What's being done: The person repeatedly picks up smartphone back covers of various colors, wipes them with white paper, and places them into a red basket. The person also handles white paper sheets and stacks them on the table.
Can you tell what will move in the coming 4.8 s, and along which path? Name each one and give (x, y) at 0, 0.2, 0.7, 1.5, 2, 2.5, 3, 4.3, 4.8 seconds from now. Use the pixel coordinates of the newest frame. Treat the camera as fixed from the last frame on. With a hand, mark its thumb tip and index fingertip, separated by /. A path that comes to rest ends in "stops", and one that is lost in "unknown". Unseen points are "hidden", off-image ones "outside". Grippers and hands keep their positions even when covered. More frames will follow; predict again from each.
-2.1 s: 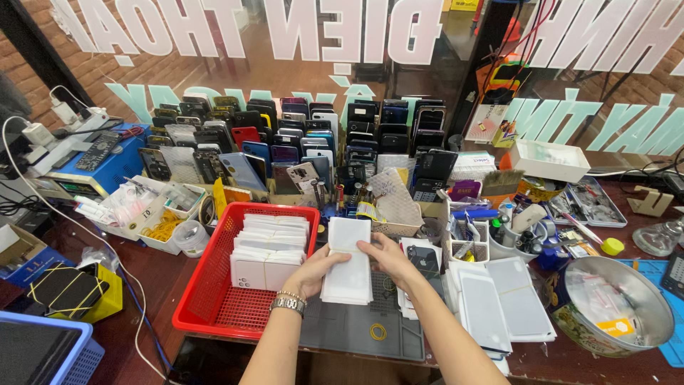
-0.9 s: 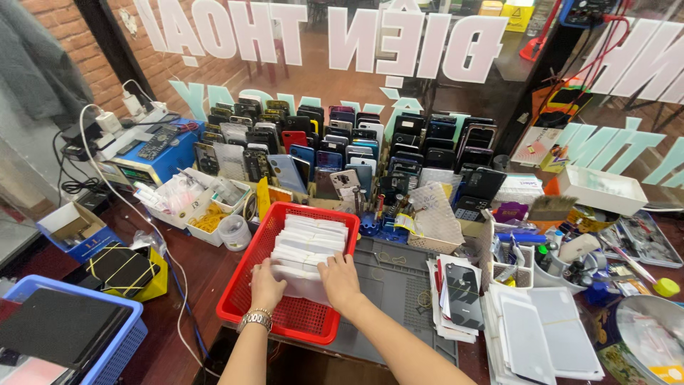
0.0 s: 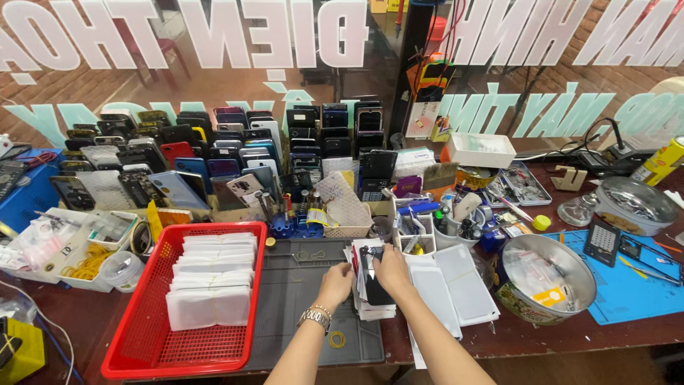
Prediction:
black phone back cover: (374, 275) (382, 274) (388, 272) (384, 268) (386, 260) (354, 280) (334, 289) (410, 257) (391, 263)
white paper sleeve: hidden hidden hidden hidden hidden hidden hidden (392, 233) (373, 235)
bundle of colored covers with lilac top: hidden hidden hidden hidden (376, 269) (335, 255) (296, 272) (378, 278) (387, 289)
thin yellow rubber band: hidden hidden hidden hidden hidden hidden (332, 284) (408, 250) (389, 257)
left hand: (351, 270)/(349, 264) (362, 275)/(356, 262) (365, 272)/(363, 262) (360, 272)/(362, 265) (362, 265)/(367, 262) (342, 258)/(351, 256) (308, 267)/(331, 268) (367, 272)/(359, 268) (364, 267)/(343, 264)
right hand: (374, 258)/(386, 247) (370, 269)/(393, 255) (376, 280)/(401, 241) (370, 280)/(398, 239) (375, 266)/(399, 237) (338, 281)/(359, 241) (342, 284)/(346, 273) (418, 251)/(412, 245) (398, 257)/(400, 248)

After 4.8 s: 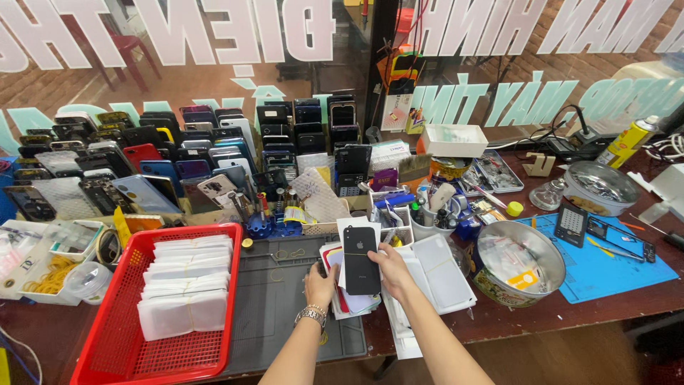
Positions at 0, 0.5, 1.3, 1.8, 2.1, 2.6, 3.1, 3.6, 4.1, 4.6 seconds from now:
black phone back cover: (361, 260) (295, 282) (286, 294) (298, 283) (303, 283) (305, 288) (321, 256) (332, 264) (303, 289) (292, 275)
white phone back cover: hidden hidden (265, 267) (274, 283) (278, 280) (283, 286) (283, 286) (283, 286) (283, 286) hidden
white paper sleeve: (344, 231) (282, 249) (283, 245) (266, 272) (264, 269) (272, 289) (267, 286) (262, 282) (256, 279) (287, 325)
white paper sleeve: hidden hidden hidden hidden hidden hidden (306, 282) (292, 292) (292, 292) (285, 296)
bundle of colored covers with lilac top: (351, 291) (317, 292) stops
thin yellow rubber band: (360, 253) (297, 275) (313, 227) hidden hidden hidden hidden hidden hidden hidden
left hand: (337, 264)/(316, 262) (294, 278)/(300, 272) (295, 301)/(303, 283) (272, 282)/(286, 278) (268, 281)/(279, 277) (269, 304)/(264, 300) (310, 310)/(296, 307) (289, 295)/(282, 295) (261, 290)/(252, 257) (272, 295)/(277, 297)
right hand: (369, 252)/(372, 242) (301, 280)/(303, 270) (320, 224)/(318, 229) (301, 284)/(308, 282) (307, 280)/(305, 277) (311, 286)/(319, 276) (328, 267)/(333, 258) (341, 259)/(340, 252) (313, 282)/(313, 275) (305, 284)/(302, 277)

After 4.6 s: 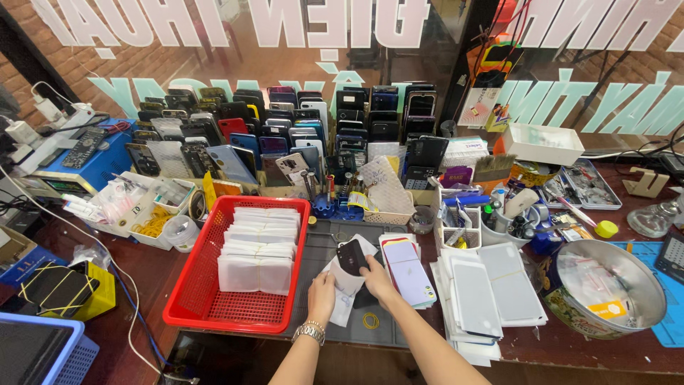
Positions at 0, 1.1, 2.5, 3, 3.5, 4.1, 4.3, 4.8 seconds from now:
black phone back cover: (353, 259) (342, 266) (352, 303) stops
white phone back cover: hidden (347, 280) (364, 251) (398, 197) (376, 226) (356, 263) (347, 261) (350, 267)
white paper sleeve: (341, 305) (341, 305) (354, 257) (362, 266) (362, 269) (355, 266) (347, 261) (349, 269)
white paper sleeve: (346, 277) (359, 252) (369, 259) stops
left hand: (330, 274)/(334, 277) (336, 279)/(333, 277) (350, 243)/(352, 240) (365, 259)/(365, 256) (359, 254)/(365, 255) (349, 243)/(354, 245) (345, 243)/(346, 237) (355, 259)/(355, 256)
right hand: (361, 270)/(359, 263) (365, 277)/(374, 262) (373, 251)/(372, 244) (400, 207)/(405, 195) (381, 232)/(380, 215) (373, 232)/(372, 226) (357, 264)/(361, 253) (353, 247)/(353, 244)

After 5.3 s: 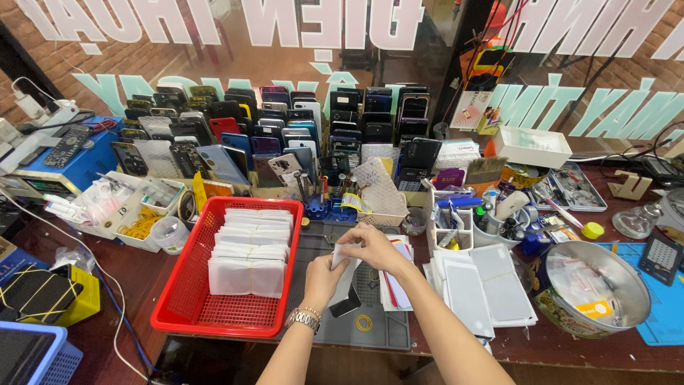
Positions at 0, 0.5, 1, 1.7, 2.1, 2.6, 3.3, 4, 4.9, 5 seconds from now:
black phone back cover: (344, 303) (344, 303) (334, 279) (372, 221) (385, 220) (374, 241) (384, 213) (372, 263) (389, 212) (387, 212)
white phone back cover: (343, 272) (325, 274) hidden hidden hidden hidden hidden hidden hidden hidden
white paper sleeve: (343, 274) (321, 282) (310, 258) (303, 301) stops
white paper sleeve: (364, 263) (364, 263) (364, 263) (344, 232) (356, 229) (343, 240) (331, 240) (333, 298) (348, 275) (348, 274)
left hand: (349, 260)/(345, 263) (321, 258)/(308, 242) (309, 281)/(306, 244) (341, 265)/(334, 249) (348, 245)/(338, 243) (339, 228)/(344, 233) (321, 229)/(323, 220) (353, 246)/(360, 263) (361, 257)/(361, 256) (359, 254)/(360, 258)
right hand: (343, 253)/(341, 244) (338, 271)/(339, 271) (333, 288)/(354, 266) (377, 231)/(380, 223) (384, 231)/(386, 222) (375, 242)/(373, 229) (392, 211)/(392, 200) (372, 256)/(362, 244) (393, 213)/(402, 199) (392, 214)/(400, 199)

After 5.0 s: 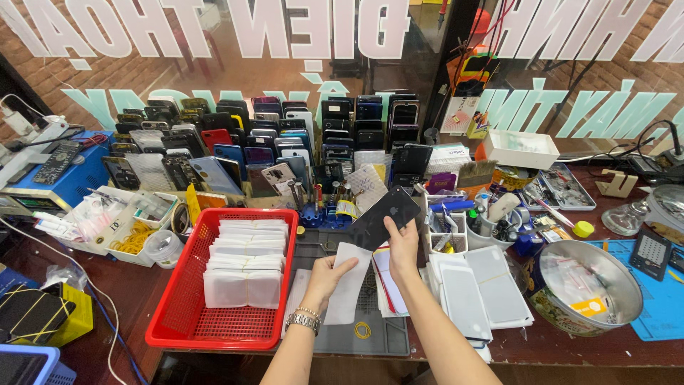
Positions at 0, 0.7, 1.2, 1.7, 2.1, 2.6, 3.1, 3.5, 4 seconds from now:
black phone back cover: (383, 219) (357, 255) (346, 281) (345, 284) (349, 274) (346, 282) (355, 273) (348, 271) (351, 261)
left hand: (356, 261)/(357, 265) (352, 260)/(357, 266) (345, 254)/(349, 260) (346, 259)/(350, 259) (347, 258)/(351, 260) (339, 247)/(344, 247) (343, 246)/(347, 247) (337, 242)/(343, 242) (345, 248)/(346, 248)
right hand: (387, 220)/(394, 205) (369, 228)/(368, 217) (356, 249)/(353, 244) (359, 249)/(354, 247) (364, 239)/(357, 234) (360, 242)/(356, 238) (362, 236)/(355, 232) (361, 234)/(354, 230) (367, 225)/(360, 221)

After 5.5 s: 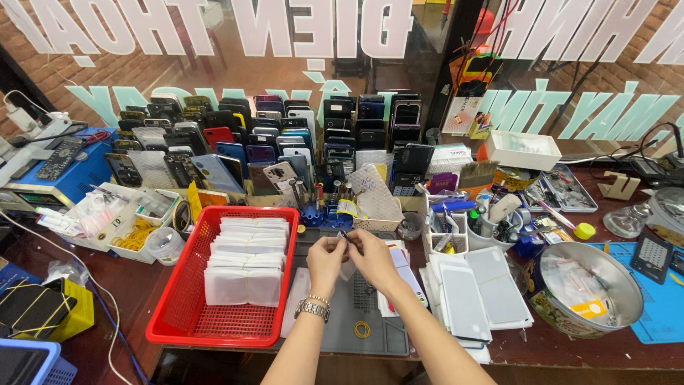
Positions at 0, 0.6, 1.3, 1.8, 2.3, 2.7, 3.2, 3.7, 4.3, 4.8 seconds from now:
black phone back cover: (345, 255) (345, 244) (344, 248) (345, 245) (347, 262) (347, 265) (345, 265) (343, 253) (362, 241) (356, 270)
white paper sleeve: (296, 299) (296, 299) (296, 299) (296, 299) (296, 299) (296, 299) (296, 299) (296, 299) (313, 288) (334, 271)
white paper sleeve: (347, 265) (348, 237) (344, 244) (345, 245) (348, 267) (348, 271) (346, 272) (343, 252) (361, 242) (356, 271)
left hand: (344, 239)/(343, 242) (338, 246)/(338, 246) (337, 244)/(338, 248) (343, 251)/(341, 254) (342, 252)/(337, 247) (345, 256)/(340, 251) (345, 257)/(341, 252) (336, 249)/(332, 241) (310, 289)/(300, 264) (336, 252)/(340, 249)
right hand: (350, 245)/(350, 238) (342, 255)/(347, 242) (345, 250)/(345, 245) (347, 249)/(353, 249) (341, 249)/(346, 247) (350, 252)/(354, 249) (348, 249)/(353, 246) (342, 274)/(346, 249) (385, 231)/(384, 229) (364, 244)/(360, 241)

